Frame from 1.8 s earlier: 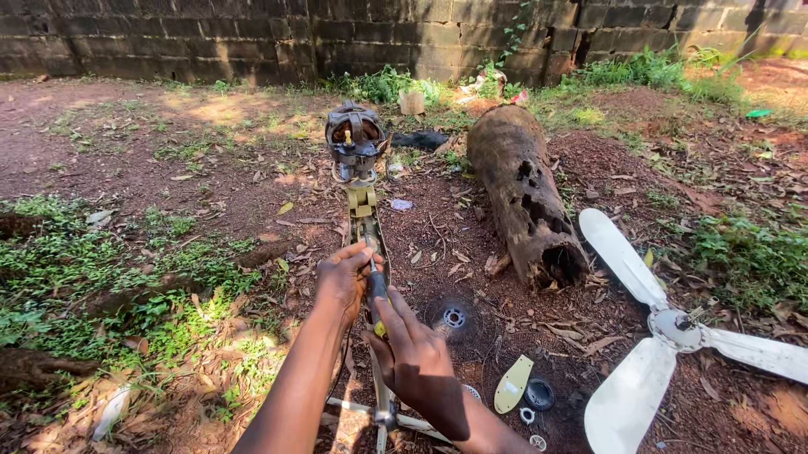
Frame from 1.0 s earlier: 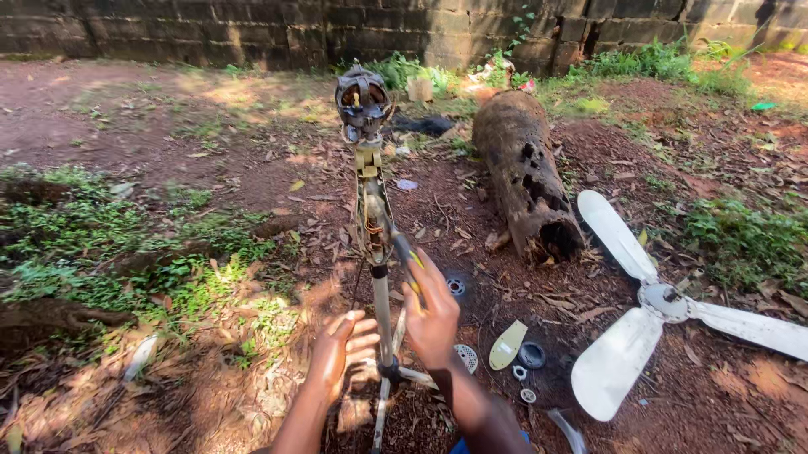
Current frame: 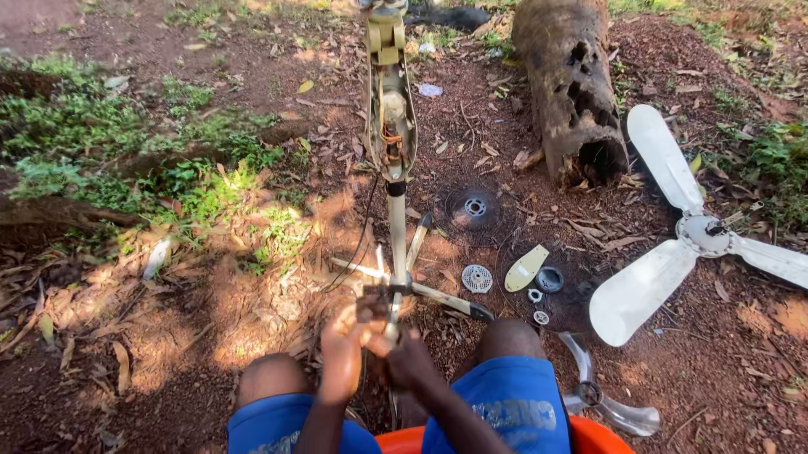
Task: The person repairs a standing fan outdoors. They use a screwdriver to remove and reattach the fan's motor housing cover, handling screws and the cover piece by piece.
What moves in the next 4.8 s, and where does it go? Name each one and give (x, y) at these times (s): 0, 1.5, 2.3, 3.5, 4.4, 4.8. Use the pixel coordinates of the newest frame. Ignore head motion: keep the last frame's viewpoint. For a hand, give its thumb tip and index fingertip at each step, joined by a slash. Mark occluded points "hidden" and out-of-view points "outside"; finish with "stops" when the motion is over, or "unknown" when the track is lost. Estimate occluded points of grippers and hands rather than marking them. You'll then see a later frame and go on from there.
black and yellow screwdriver: (386, 309) (439, 225) (414, 184) (397, 178) (426, 176) (414, 174)
left hand: (366, 318)/(369, 303) (392, 156)/(367, 131) (390, 150)/(372, 126) (373, 161)/(360, 133) (388, 137)/(366, 114) (381, 138)/(365, 122)
right hand: (368, 333)/(370, 322) (426, 220)/(415, 214) (399, 194)/(398, 190) (375, 178)/(376, 148) (405, 161)/(401, 151) (388, 170)/(384, 152)

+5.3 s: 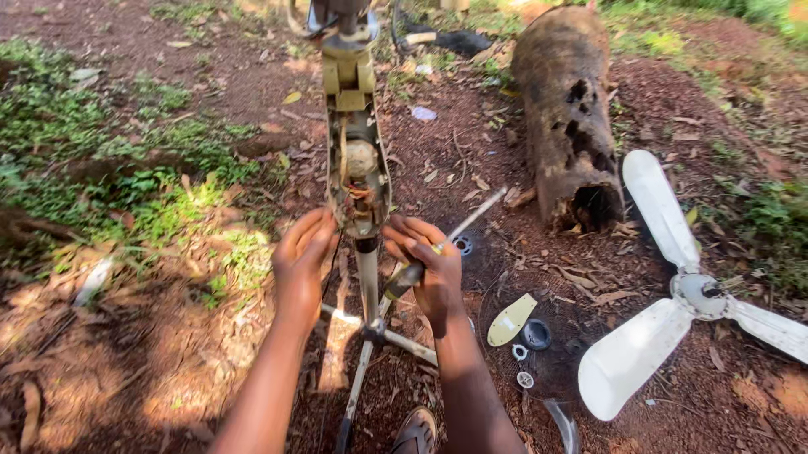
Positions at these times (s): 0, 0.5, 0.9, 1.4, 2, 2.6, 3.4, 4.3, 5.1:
black and yellow screwdriver: (432, 255) (430, 290) (433, 329) (392, 423) stops
yellowish fan housing cover: (511, 320) (511, 320) (511, 320) (511, 320) (511, 320) (499, 320) (474, 310) (351, 322) (358, 308)
left hand: (326, 228)/(322, 212) (262, 315)/(320, 276) (347, 324)/(381, 327) (375, 367)/(384, 380) (428, 326)/(448, 330) (487, 332)/(484, 321) (466, 331)/(463, 331) (324, 400)/(326, 381) (344, 390)/(341, 368)
right hand: (415, 237)/(405, 215) (442, 257)/(417, 244) (425, 313)/(413, 323) (412, 376)/(405, 382) (517, 360)/(493, 345) (526, 341)/(510, 342) (475, 332)/(466, 331) (347, 367)/(349, 351) (367, 378)/(366, 353)

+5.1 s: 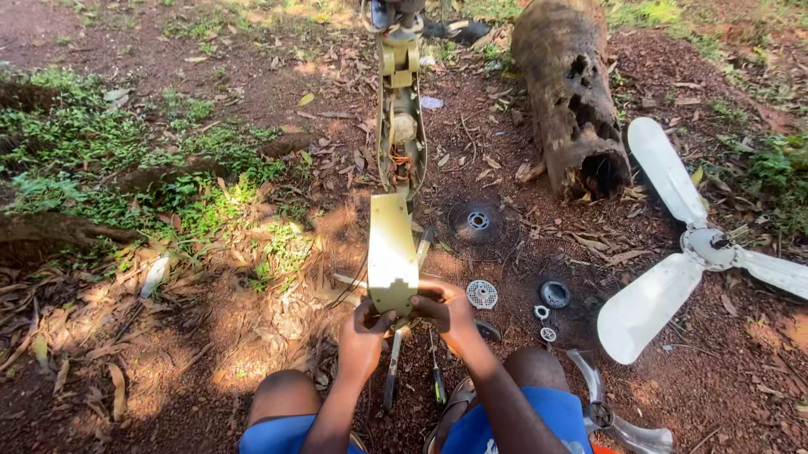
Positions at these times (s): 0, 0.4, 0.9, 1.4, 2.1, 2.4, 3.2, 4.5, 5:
yellowish fan housing cover: (393, 256) (393, 271) (410, 136) (412, 143) (409, 147) (409, 152) (408, 149) (400, 140) (392, 141)
left hand: (396, 313)/(389, 298) (394, 330)/(387, 311) (353, 134)/(342, 108) (389, 108)/(390, 97) (401, 115)/(393, 102) (403, 120)/(392, 105) (401, 114)/(393, 107) (396, 107)/(384, 102) (392, 154)/(374, 139)
right hand: (414, 299)/(410, 283) (410, 312)/(407, 296) (427, 184)/(419, 180) (427, 185)/(419, 177) (426, 185)/(422, 174) (427, 186)/(423, 175) (423, 183)/(421, 178) (413, 171)/(413, 156) (409, 171)/(407, 157)

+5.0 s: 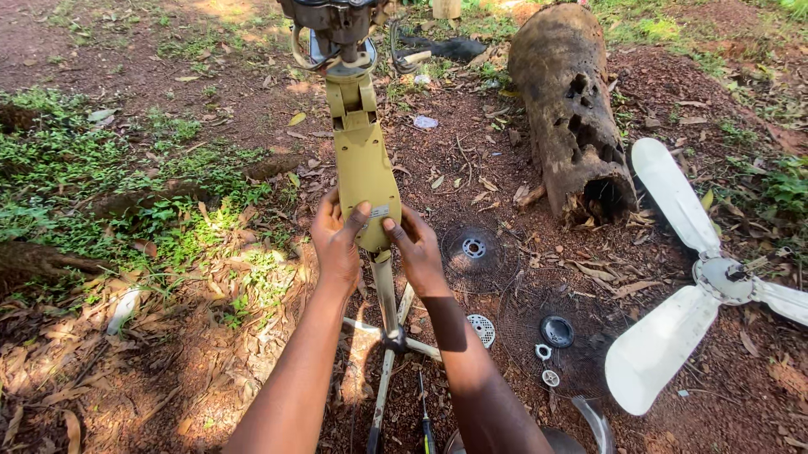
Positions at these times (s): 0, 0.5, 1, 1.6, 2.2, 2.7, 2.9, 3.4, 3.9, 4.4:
left hand: (365, 208)/(349, 185) (269, 259)/(295, 235) (248, 336)/(295, 304) (237, 368)/(289, 319) (222, 378)/(285, 331) (268, 344)/(325, 300) (342, 306)/(391, 290) (438, 311)/(467, 316) (488, 303)/(503, 316) (487, 301)/(499, 314)
right hand: (388, 223)/(390, 202) (430, 197)/(431, 185) (441, 296)/(397, 281) (472, 319)/(413, 288) (477, 320)/(420, 287) (521, 274)/(478, 246) (588, 245)/(547, 220) (590, 351)/(567, 355) (552, 318)/(551, 320) (557, 315)/(552, 311)

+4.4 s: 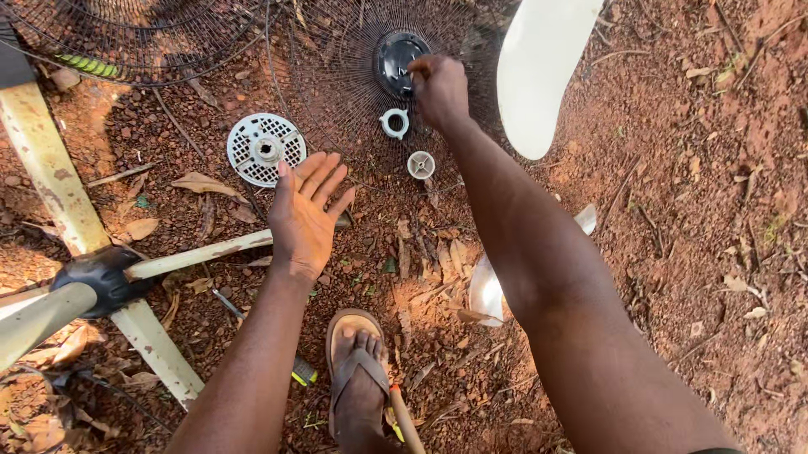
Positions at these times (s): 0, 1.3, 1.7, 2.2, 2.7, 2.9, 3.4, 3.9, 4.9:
black and yellow screwdriver: (284, 356) (284, 356) (265, 347) outside outside outside (182, 410) (235, 378) (202, 421)
left hand: (279, 162)/(321, 150) (293, 338)/(295, 323) (156, 403)/(170, 389) outside outside (132, 437)/(141, 434) (143, 389)/(156, 383) (205, 317)/(220, 317) (150, 279)/(181, 296)
right hand: (418, 68)/(408, 63) (296, 335)/(302, 313) (293, 372)/(301, 340) outside outside (200, 362)/(221, 350) (216, 303)/(211, 297) (259, 295)/(256, 290) (413, 308)/(375, 315)

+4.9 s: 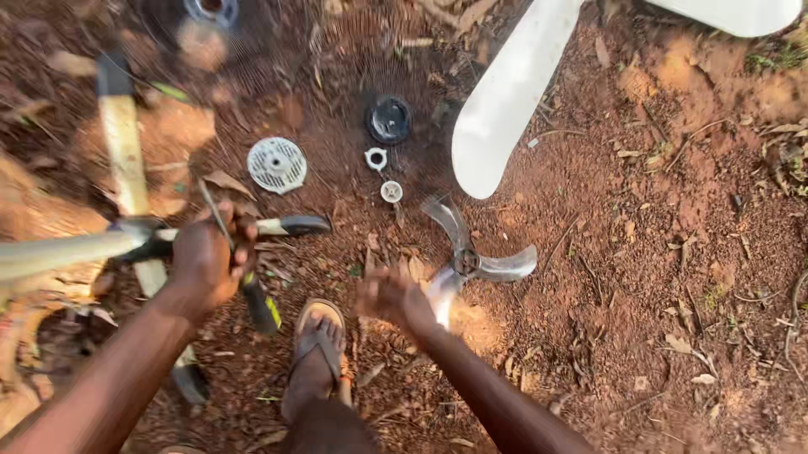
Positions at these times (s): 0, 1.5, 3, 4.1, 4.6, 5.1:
black and yellow screwdriver: (244, 271) outside outside hidden hidden hidden
left hand: (222, 199)/(238, 213) outside unknown
right hand: (394, 270)/(365, 278) outside outside unknown

